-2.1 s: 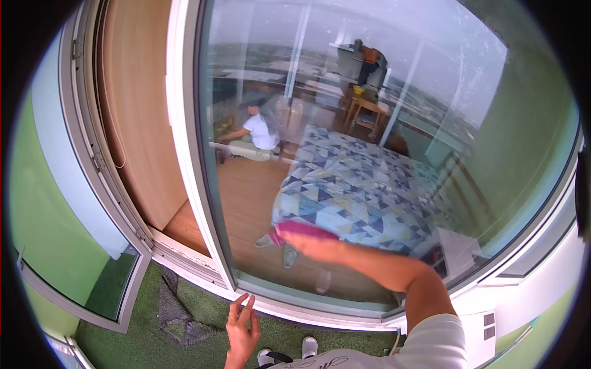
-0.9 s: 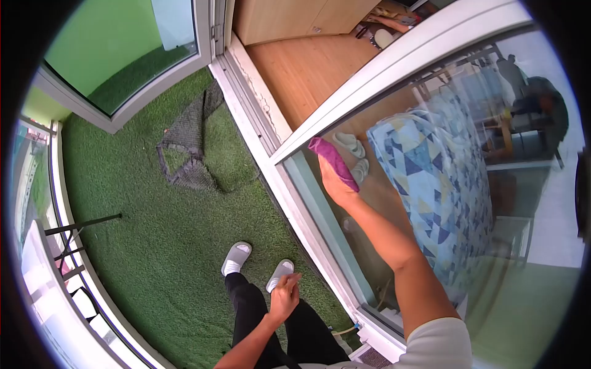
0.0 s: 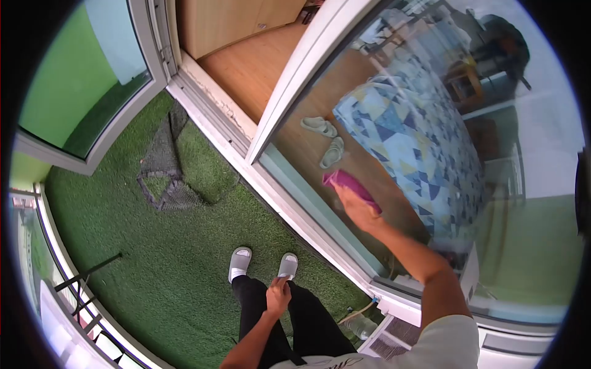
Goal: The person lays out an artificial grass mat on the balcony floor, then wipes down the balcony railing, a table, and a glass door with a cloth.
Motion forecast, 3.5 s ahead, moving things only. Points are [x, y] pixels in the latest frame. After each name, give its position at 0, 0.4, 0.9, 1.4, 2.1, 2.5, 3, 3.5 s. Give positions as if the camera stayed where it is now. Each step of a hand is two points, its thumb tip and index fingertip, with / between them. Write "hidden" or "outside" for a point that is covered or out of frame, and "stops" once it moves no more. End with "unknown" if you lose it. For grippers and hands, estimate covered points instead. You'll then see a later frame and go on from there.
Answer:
magenta cleaning cloth: [351, 187] [391, 210] [443, 242] hidden [470, 274] hidden [434, 293] hidden
left hand: [285, 282]/[287, 274] [379, 329]/[383, 321] unknown

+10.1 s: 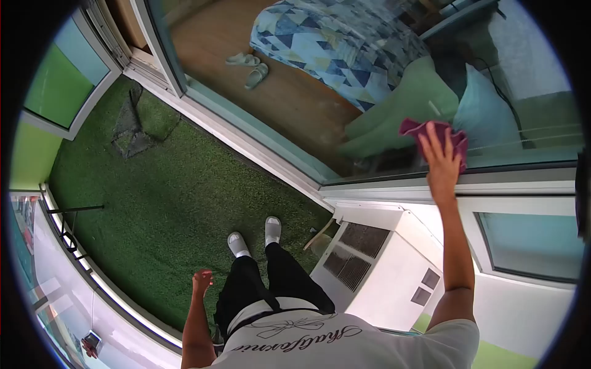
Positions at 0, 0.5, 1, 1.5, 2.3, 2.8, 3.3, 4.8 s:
magenta cleaning cloth: [434, 141] [520, 113] [295, 155] [262, 103] [232, 116] [251, 123] hidden [200, 92]
left hand: [210, 270]/[212, 268] [214, 245]/[217, 242] [247, 249]/[248, 247] [240, 251]/[244, 250] [234, 223]/[237, 221] [216, 197]/[220, 197] [161, 186]/[164, 185] [176, 162]/[179, 164]
right hand: [439, 160]/[424, 130] [489, 97]/[514, 83] [295, 160]/[287, 153] [262, 111]/[256, 99] [231, 122]/[226, 115] [249, 132]/[246, 127] unknown

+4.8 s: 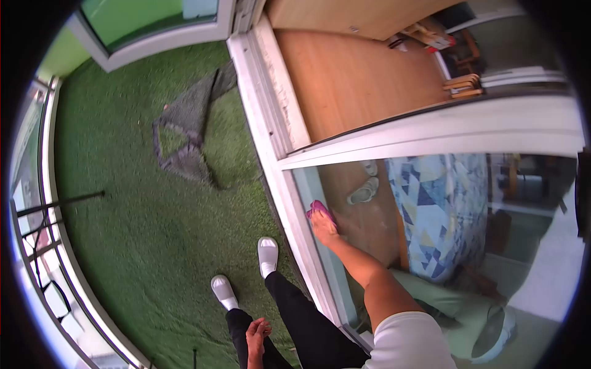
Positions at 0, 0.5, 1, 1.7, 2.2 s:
magenta cleaning cloth: [322, 214] hidden hidden [469, 189] [404, 165]
left hand: [263, 320]/[264, 317] [210, 334]/[211, 327] [174, 352]/[176, 344] [93, 252]/[98, 245] [126, 92]/[132, 95]

